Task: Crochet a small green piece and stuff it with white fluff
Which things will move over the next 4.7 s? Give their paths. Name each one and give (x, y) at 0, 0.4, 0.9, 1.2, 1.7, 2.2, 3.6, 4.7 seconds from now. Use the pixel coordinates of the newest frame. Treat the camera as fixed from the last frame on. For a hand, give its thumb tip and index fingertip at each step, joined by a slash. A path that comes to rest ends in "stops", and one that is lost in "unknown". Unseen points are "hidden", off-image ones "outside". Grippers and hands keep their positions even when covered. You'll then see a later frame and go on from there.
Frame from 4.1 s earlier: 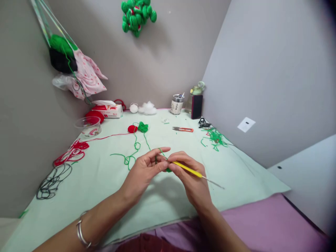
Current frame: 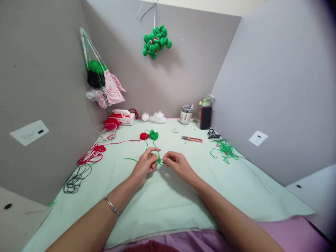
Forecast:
yellow-handled crochet hook: (154, 156) (156, 160) (148, 171) hidden hidden hidden (150, 170) (150, 174)
left hand: (160, 156)/(160, 151) (162, 162)/(164, 163) (164, 156)/(160, 160) stops
right hand: (164, 159)/(163, 163) (166, 154)/(168, 162) (162, 161)/(159, 164) (165, 158)/(161, 160) (165, 157)/(163, 160) (164, 158)/(163, 161) (166, 154)/(167, 157) (163, 158)/(163, 161)

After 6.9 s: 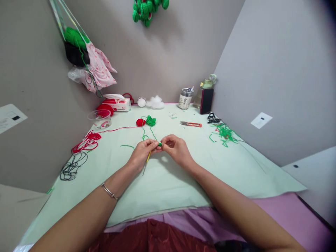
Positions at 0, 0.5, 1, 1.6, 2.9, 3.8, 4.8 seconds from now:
orange thread snips: (192, 124) (192, 124) (192, 124) (192, 124) (192, 124) (189, 121) (170, 143)
right hand: (162, 145)/(162, 146) (163, 144)/(163, 144) (163, 144)/(161, 145) (159, 146)/(158, 146) (167, 145)/(167, 142) (179, 124)/(180, 120) (164, 141)/(162, 146)

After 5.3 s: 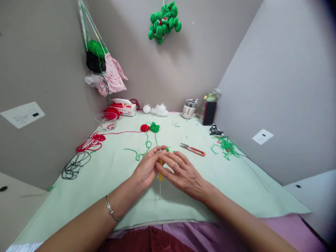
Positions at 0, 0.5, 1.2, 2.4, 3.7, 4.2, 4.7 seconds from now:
yellow-handled crochet hook: (161, 174) (195, 172) (197, 167) (198, 169) (193, 171) (195, 169) (201, 165)
small green crochet piece: (167, 150) (177, 162) (184, 164) (182, 161) (178, 163) (176, 164) (175, 167)
small green yarn bundle: (154, 127) (154, 127) (154, 127) (154, 135) (157, 138) stops
left hand: (169, 152)/(165, 148) (180, 161)/(180, 163) (174, 161)/(173, 159) (178, 166)/(181, 161) (181, 164)/(179, 151) (182, 164)/(177, 152) (178, 166)/(178, 152)
right hand: (168, 168)/(158, 164) (185, 167)/(176, 161) (185, 165)/(186, 163) (184, 162)/(187, 162) (179, 166)/(182, 163) (184, 163)/(181, 158) (189, 162)/(186, 159)

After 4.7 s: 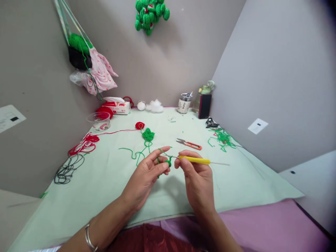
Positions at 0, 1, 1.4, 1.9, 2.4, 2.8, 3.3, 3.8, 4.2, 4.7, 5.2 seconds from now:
yellow-handled crochet hook: (195, 160) (204, 160) (204, 163) (206, 164) (200, 167) (198, 162) (206, 166) (194, 203) (212, 175) (199, 181) (202, 161)
small green crochet piece: (169, 163) (167, 166) (168, 168) (168, 170) (170, 175) (170, 168) (170, 169) (171, 169) (168, 166) (172, 168) (172, 168)
left hand: (171, 162)/(171, 147) (171, 161)/(169, 146) (172, 162)/(170, 147) (173, 163)/(168, 144) (175, 170)/(165, 142) (175, 168)/(163, 142) (172, 164)/(165, 144) (172, 167)/(163, 143) (171, 163)/(167, 147) (174, 163)/(173, 151) (175, 166)/(173, 150)
right hand: (182, 157)/(179, 154) (192, 156)/(184, 156) (191, 160)/(182, 161) (191, 162)/(182, 163) (185, 166)/(177, 168) (189, 159)/(182, 161) (193, 164)/(182, 165) (177, 180)/(167, 174) (194, 168)/(185, 166) (183, 169)/(175, 166) (192, 160)/(182, 161)

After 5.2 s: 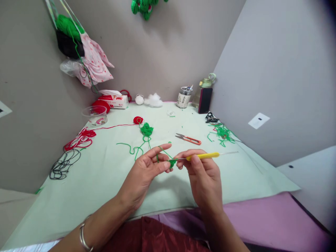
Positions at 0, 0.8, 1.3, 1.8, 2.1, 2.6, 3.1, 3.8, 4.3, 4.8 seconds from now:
yellow-handled crochet hook: (203, 156) (209, 164) (210, 160) (203, 163) (204, 157) (204, 160) (207, 161) (183, 197) (197, 183) (205, 162)
right hand: (192, 155)/(182, 156) (192, 160)/(183, 159) (194, 157)/(185, 156) (186, 159)/(178, 158) (193, 155)/(184, 157) (191, 158)/(183, 157) (194, 159)/(183, 161) (176, 175)/(165, 168) (177, 169)/(169, 163) (188, 158)/(180, 157)

